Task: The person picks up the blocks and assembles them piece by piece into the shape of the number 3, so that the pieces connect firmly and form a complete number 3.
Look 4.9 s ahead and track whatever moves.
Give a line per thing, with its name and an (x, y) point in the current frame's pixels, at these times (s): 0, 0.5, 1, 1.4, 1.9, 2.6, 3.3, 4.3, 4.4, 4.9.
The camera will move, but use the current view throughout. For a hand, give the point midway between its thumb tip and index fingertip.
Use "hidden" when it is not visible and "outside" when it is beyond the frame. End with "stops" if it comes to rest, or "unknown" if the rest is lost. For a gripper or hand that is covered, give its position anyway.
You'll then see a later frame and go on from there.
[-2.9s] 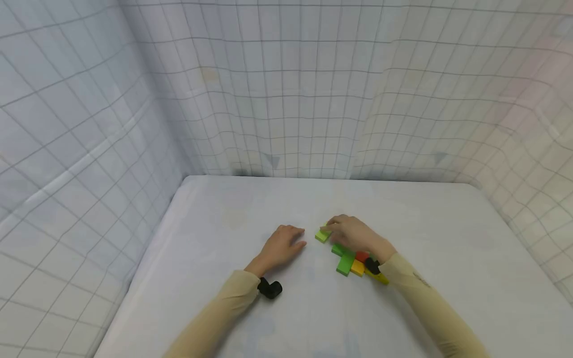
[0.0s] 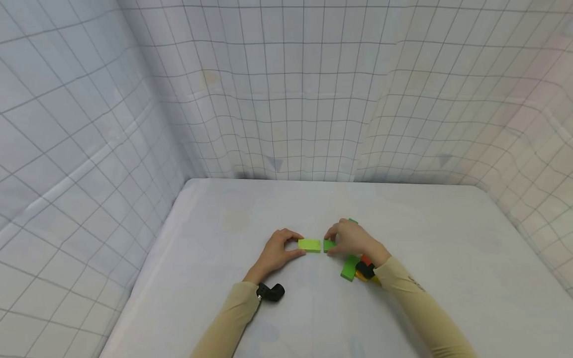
dark green square block: (352, 222) (352, 222) (352, 222) (352, 222) (352, 222) (346, 223) (334, 227) (331, 237) (331, 236) (327, 232)
right hand: (317, 247) (313, 247) (313, 248) (313, 247) (342, 217) (338, 224) (324, 225) (323, 235) (322, 234) (319, 231)

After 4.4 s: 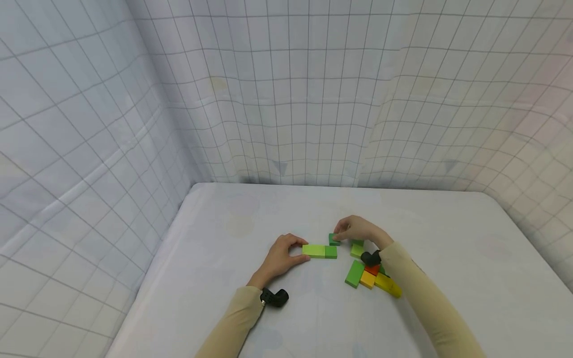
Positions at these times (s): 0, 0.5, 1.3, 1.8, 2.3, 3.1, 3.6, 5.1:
lime-green square block: (357, 251) (357, 251) (357, 251) (357, 251) (357, 251) (357, 251) (356, 246) (347, 259)
long green block: (355, 273) (355, 273) (355, 273) (355, 273) (351, 270) (365, 267) (368, 269) hidden
long yellow block: (389, 285) (389, 285) (389, 285) hidden hidden (409, 281) hidden (406, 282)
right hand: (325, 237) (322, 233) (323, 233) (327, 232) (331, 263) (346, 268) (348, 249) (338, 260)

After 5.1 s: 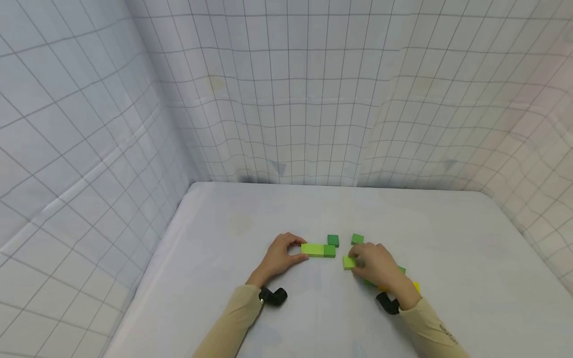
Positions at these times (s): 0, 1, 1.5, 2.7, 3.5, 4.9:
lime-green square block: (349, 263) (339, 262) stops
right hand: (341, 264) (331, 263) (331, 264) (335, 258) (331, 269) (348, 239)

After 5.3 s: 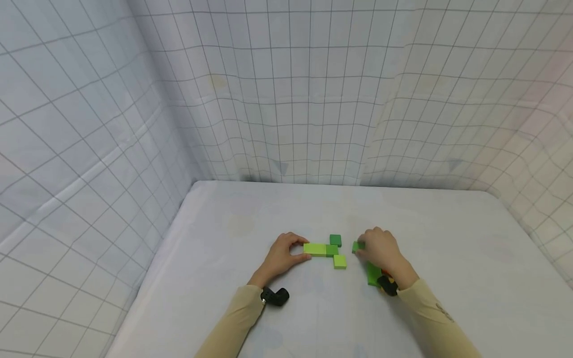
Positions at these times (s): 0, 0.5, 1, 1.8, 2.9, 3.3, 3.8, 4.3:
green square block: (358, 247) (358, 260) (359, 273) (355, 281) (350, 283) stops
right hand: (349, 249) (350, 261) (352, 274) (348, 285) (343, 288) (343, 287) (342, 286) (358, 267)

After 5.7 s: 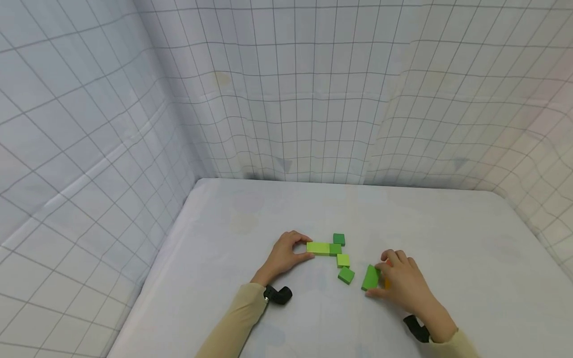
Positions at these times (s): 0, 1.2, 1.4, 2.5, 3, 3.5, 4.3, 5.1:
long green block: (371, 278) (356, 302) (347, 305) (321, 286) (324, 283) stops
right hand: (363, 284) (354, 301) (347, 304) (322, 288) (324, 285) stops

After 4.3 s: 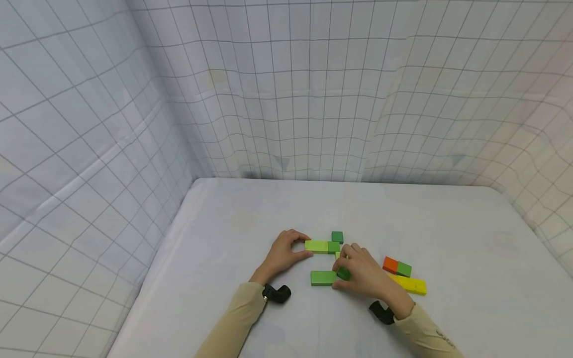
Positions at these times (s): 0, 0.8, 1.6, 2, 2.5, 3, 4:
red-orange square block: (390, 265) (390, 265) (390, 266) (390, 266) (388, 260) (371, 261) (368, 289)
right hand: (325, 280) (326, 280) (366, 259) (375, 261) (371, 262) (356, 265) (362, 294)

